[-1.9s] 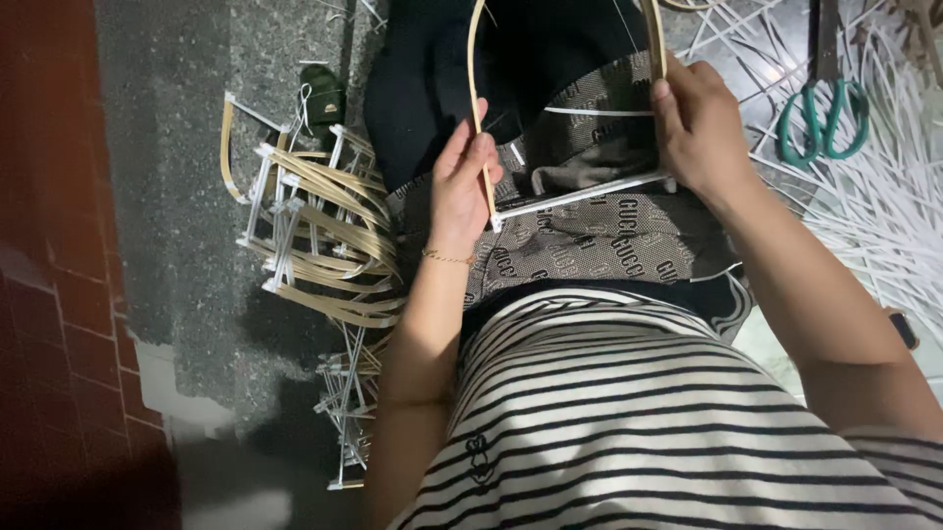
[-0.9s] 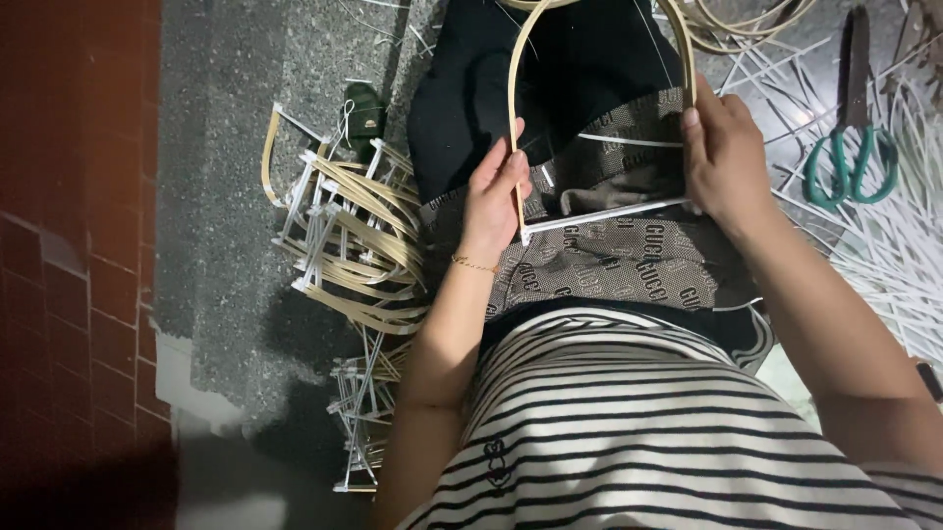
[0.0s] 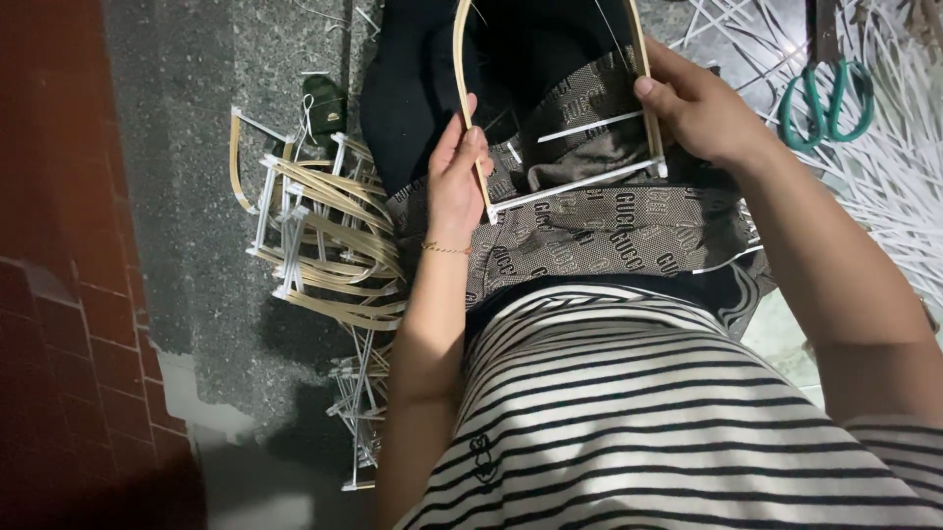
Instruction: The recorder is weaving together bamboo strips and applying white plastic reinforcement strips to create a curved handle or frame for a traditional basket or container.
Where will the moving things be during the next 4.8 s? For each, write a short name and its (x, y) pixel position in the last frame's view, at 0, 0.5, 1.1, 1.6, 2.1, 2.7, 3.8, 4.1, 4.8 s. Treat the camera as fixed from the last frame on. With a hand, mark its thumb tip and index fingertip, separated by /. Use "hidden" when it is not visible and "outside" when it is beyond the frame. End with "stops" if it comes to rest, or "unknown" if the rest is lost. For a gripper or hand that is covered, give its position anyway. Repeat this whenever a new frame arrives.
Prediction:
curved bamboo frame with white crossbars: (557, 96) (554, 71) (494, 24) (509, 72) (500, 95) (527, 82) (490, 77) stops
green-handled scissors: (825, 68) (825, 68) (825, 68) (825, 68) (825, 68) (900, 134) (860, 83) (829, 103) (711, 214)
long white plastic strip: hidden hidden hidden hidden hidden hidden outside outside (541, 49)
left hand: (476, 134)/(472, 97) (468, 114)/(469, 76) (416, 114)/(415, 93) (434, 139)/(431, 118) (430, 154)/(431, 131) (436, 106)/(430, 71) (178, 78)/(225, 118) (529, 53)/(536, 39) (591, 67)/(598, 59)
right hand: (638, 86)/(630, 38) (646, 76)/(646, 53) (577, 67)/(596, 31) (579, 89)/(601, 55) (571, 114)/(581, 89) (877, 148)/(886, 136) (832, 109)/(851, 90) (820, 157)/(846, 93) (690, 247)/(699, 184)

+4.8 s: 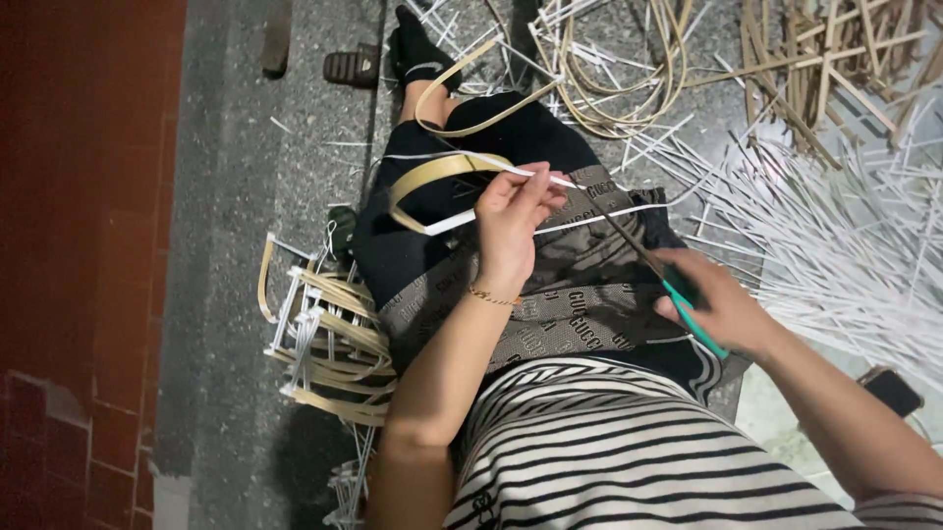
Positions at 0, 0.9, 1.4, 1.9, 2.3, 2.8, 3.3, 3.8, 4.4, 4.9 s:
curved bamboo frame with white crossbars: (446, 183) (446, 183) (446, 183) (446, 183) (486, 211) (477, 210) (487, 217) (477, 221) (478, 224) (479, 228)
green-handled scissors: (660, 277) (703, 202) stops
long white plastic strip: (501, 166) (530, 179) (451, 197) (494, 232) (536, 267) (452, 179) (448, 159) (465, 167) (475, 168) (499, 139)
left hand: (541, 175)/(546, 169) (563, 259)/(571, 261) (128, 304)/(133, 292) (392, 212)/(376, 176) (454, 236)/(445, 218) (440, 229)/(432, 201) (456, 234)/(444, 210) (450, 234)/(447, 216) (456, 245)/(440, 217) (449, 245)/(444, 221)
right hand: (655, 309)/(654, 256) (618, 226)/(607, 203) unknown

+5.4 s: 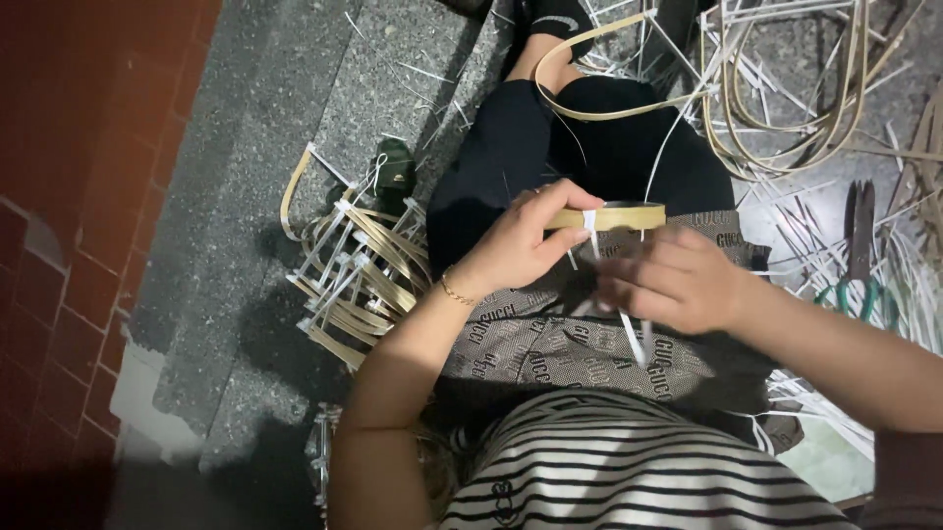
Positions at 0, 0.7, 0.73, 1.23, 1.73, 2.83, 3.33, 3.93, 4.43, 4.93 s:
curved bamboo frame with white crossbars: (595, 218) (606, 219) (606, 216) (600, 215) (621, 226) (612, 211) (591, 207) (594, 205) (577, 203) (585, 203)
long white plastic strip: (626, 324) (656, 111) (664, 123) (600, 219) (661, 67) (564, 141) (595, 243) (493, 133) (599, 132) (640, 292)
left hand: (587, 230)/(593, 207) (584, 237)/(595, 208) (584, 235)/(596, 206) (590, 227)/(590, 206) (594, 241)/(605, 211) (595, 236)/(602, 201) (586, 217)/(592, 194) (583, 224)/(574, 186) (578, 208)/(582, 183) (580, 206)/(590, 185)
right hand: (614, 293)/(602, 284) (730, 13)/(725, 31) (739, 19)/(734, 39) (617, 271)/(597, 263) (698, 41)/(691, 49) (602, 143)/(609, 156) (630, 245)/(634, 242) (552, 146)/(555, 153) (657, 97)/(680, 104) (611, 252)/(622, 250)

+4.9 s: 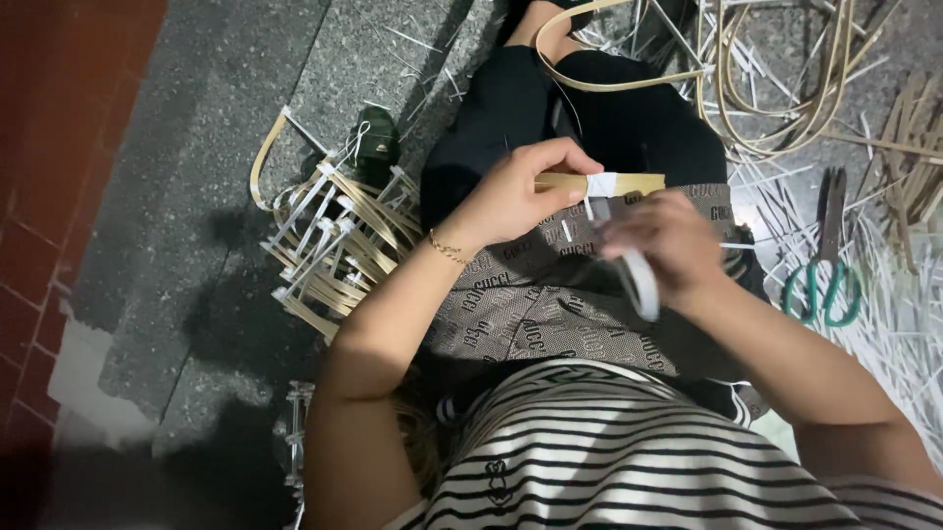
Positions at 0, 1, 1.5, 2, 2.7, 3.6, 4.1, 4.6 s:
long white plastic strip: (639, 280) (578, 240) outside (704, 359) (685, 43) (582, 111) (601, 346) (701, 82)
left hand: (582, 193)/(593, 173) (582, 208)/(591, 180) (608, 212)/(606, 185) (603, 207)/(599, 180) (605, 213)/(589, 180) (603, 181)/(578, 152) (597, 173)/(575, 141) (594, 201)/(580, 181)
right hand: (613, 240)/(623, 237) (612, 242)/(590, 231) outside (766, 113)/(747, 115) (607, 181)/(613, 150) (675, 272)/(665, 258) (604, 217)/(603, 200) (635, 150)/(642, 148)

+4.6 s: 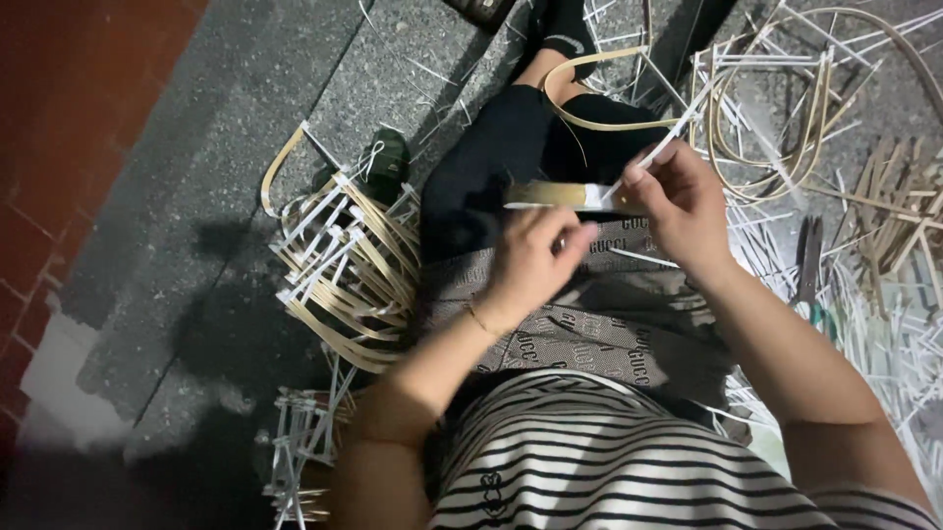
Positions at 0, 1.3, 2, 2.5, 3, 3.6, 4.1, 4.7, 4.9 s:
curved bamboo frame with white crossbars: (582, 196) (635, 251) (581, 216) (671, 179) (577, 149) (718, 254) (722, 247) (730, 262) (734, 261)
long white plastic strip: (685, 118) (767, 347) (688, 37) (536, 134) (578, 178) (632, 233) (621, 168) (620, 271) (643, 271)
left hand: (590, 221)/(577, 202) (603, 259)/(630, 234) (478, 130)/(486, 116) (559, 218)/(567, 209) (548, 216)/(551, 215) (577, 220)/(577, 218) (582, 225)/(581, 220) stops
right hand: (627, 176)/(633, 174) (679, 313)/(659, 296) (769, 186)/(759, 178) (601, 227)/(588, 204) unknown

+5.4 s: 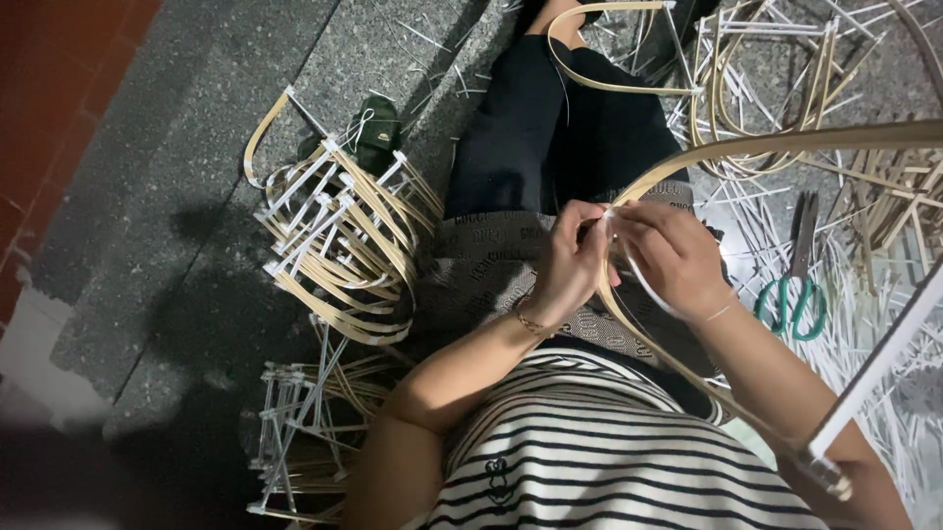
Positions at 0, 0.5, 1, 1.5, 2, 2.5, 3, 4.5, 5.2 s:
curved bamboo frame with white crossbars: (774, 280) (754, 243) (761, 284) (763, 235) (676, 178) (746, 284) (732, 241) (596, 273) (544, 262)
long white plastic strip: (660, 300) (619, 177) (710, 294) (692, 263) (676, 228) (682, 191) (630, 238) (727, 239) (633, 297)
left hand: (605, 227)/(605, 215) (599, 224)/(601, 219) (609, 231)/(612, 228) (606, 231)/(610, 230) (608, 224)/(612, 228) (600, 218)/(601, 216) (599, 209)/(602, 209) (622, 240)/(626, 245) (623, 272)/(612, 293)
right hand: (618, 233)/(622, 223) (627, 236)/(617, 210) (638, 229)/(630, 210) (638, 230)/(633, 212) (729, 190)/(715, 197) (654, 219)/(652, 209) (668, 273)/(680, 249) (791, 245)/(790, 239) (675, 309)/(693, 326)

